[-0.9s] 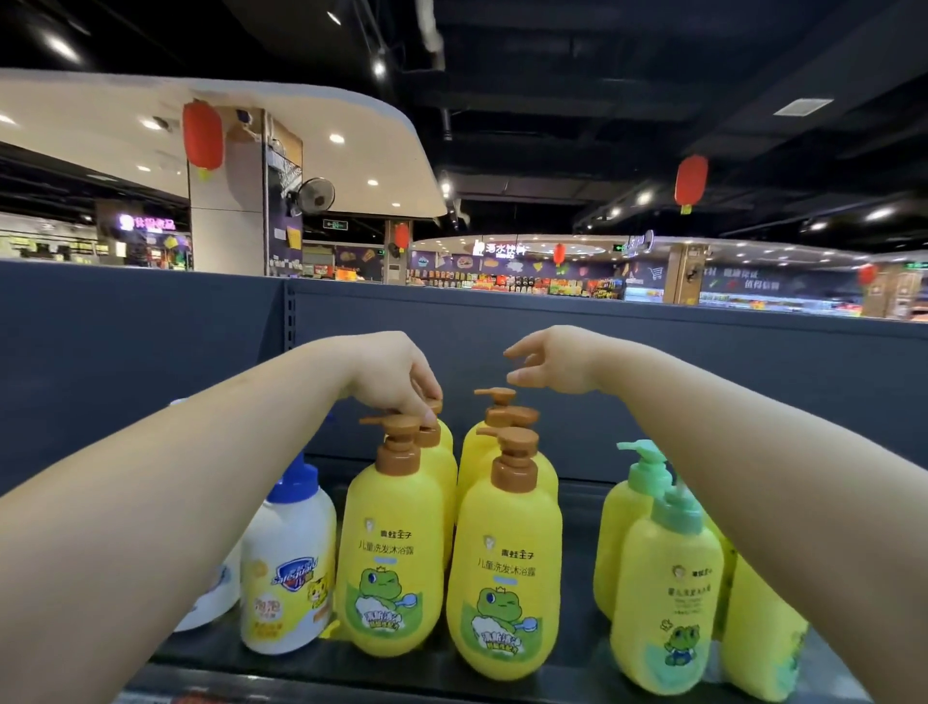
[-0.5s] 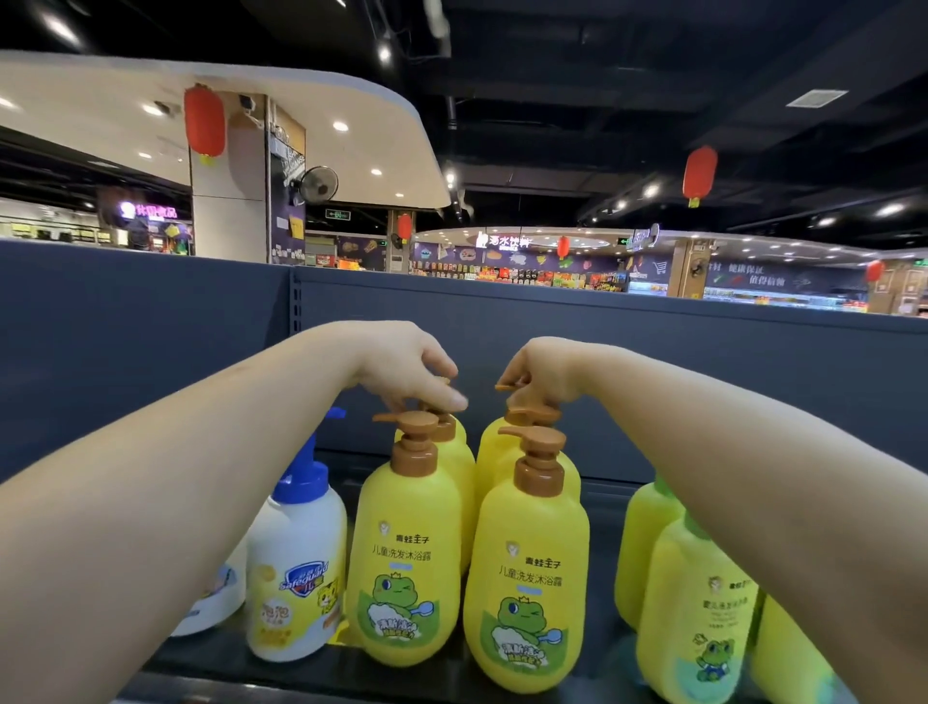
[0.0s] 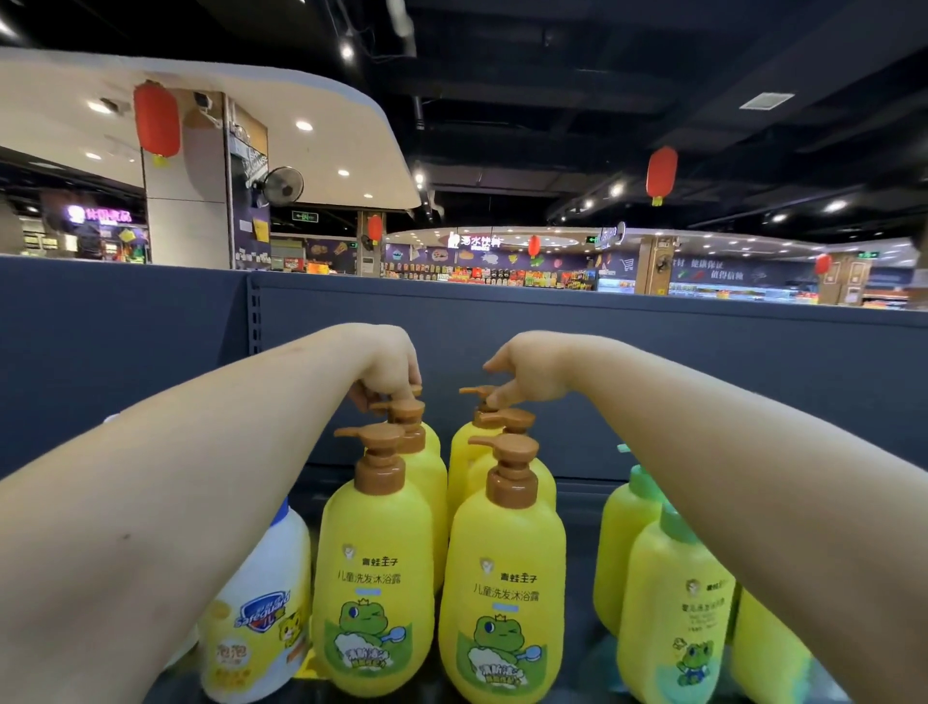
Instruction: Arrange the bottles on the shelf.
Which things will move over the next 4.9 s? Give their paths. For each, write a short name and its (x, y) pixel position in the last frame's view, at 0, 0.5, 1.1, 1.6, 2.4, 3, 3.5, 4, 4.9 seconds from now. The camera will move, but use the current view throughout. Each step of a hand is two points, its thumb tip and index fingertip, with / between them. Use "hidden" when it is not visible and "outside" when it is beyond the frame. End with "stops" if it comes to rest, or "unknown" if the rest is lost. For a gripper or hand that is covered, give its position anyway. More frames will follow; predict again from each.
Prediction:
yellow bottle with raised green pump: (676, 617) (676, 617) (679, 601) (654, 606) (638, 595) (642, 597) stops
yellow bottle with green pump: (624, 544) (624, 544) (624, 544) (624, 544) (669, 530) (584, 513) stops
yellow bottle with green pump: (768, 649) (768, 649) (768, 649) (768, 649) (768, 649) (768, 649) (768, 649) (786, 608) (744, 593)
yellow bottle with green pump: (738, 555) (738, 555) (738, 555) (738, 555) (738, 555) (738, 555) (738, 555) (750, 558) (699, 537)
left hand: (407, 411)/(403, 408) (418, 410)/(421, 390) (799, 516)/(766, 445) (718, 473)/(685, 452) (681, 466)/(665, 454) (642, 455)/(639, 447) (730, 404)/(676, 396) (808, 485)/(757, 465) (722, 461)/(708, 438)
right hand: (486, 397)/(483, 365) (675, 422)/(664, 419) (653, 694)/(718, 604) (654, 674)/(677, 602) (636, 658)/(666, 603) (635, 654)/(670, 603) (793, 651)/(866, 568) (760, 691)/(780, 622) (736, 670)/(752, 599)

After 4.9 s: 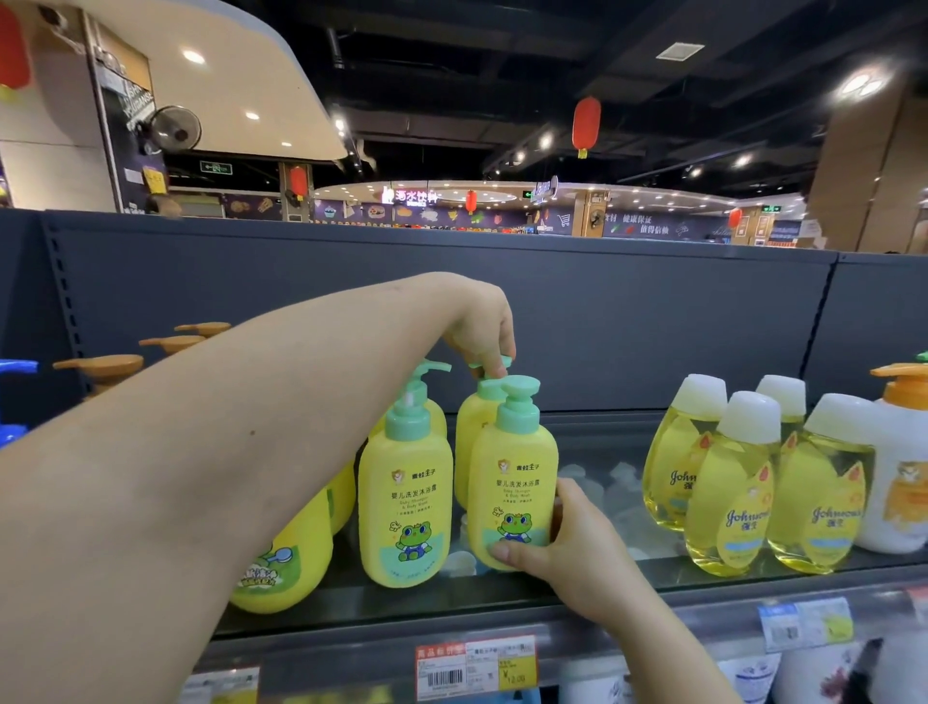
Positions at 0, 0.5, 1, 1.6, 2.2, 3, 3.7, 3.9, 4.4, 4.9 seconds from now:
large yellow bottle with brown pump: (126, 533) (126, 533) (126, 533) (126, 533) (126, 533) (126, 533) (113, 504) (118, 504) (128, 505) (128, 505)
large yellow bottle with brown pump: (290, 549) (290, 549) (290, 549) (290, 549) (290, 549) (290, 549) (244, 510) (245, 506) (238, 515) (238, 515)
white bottle with dark blue pump: outside outside outside outside outside outside outside outside outside (24, 512)
left hand: (506, 376)/(508, 358) (385, 431)/(387, 402) (400, 618)/(397, 591) (392, 597)/(392, 584) outside/(291, 683) unknown
right hand: (489, 548)/(522, 491) (429, 578)/(445, 511) (414, 567)/(458, 488) (403, 572)/(435, 501) outside outside (127, 691)/(174, 589) (122, 695)/(181, 585) outside/(177, 608) outside/(142, 656)

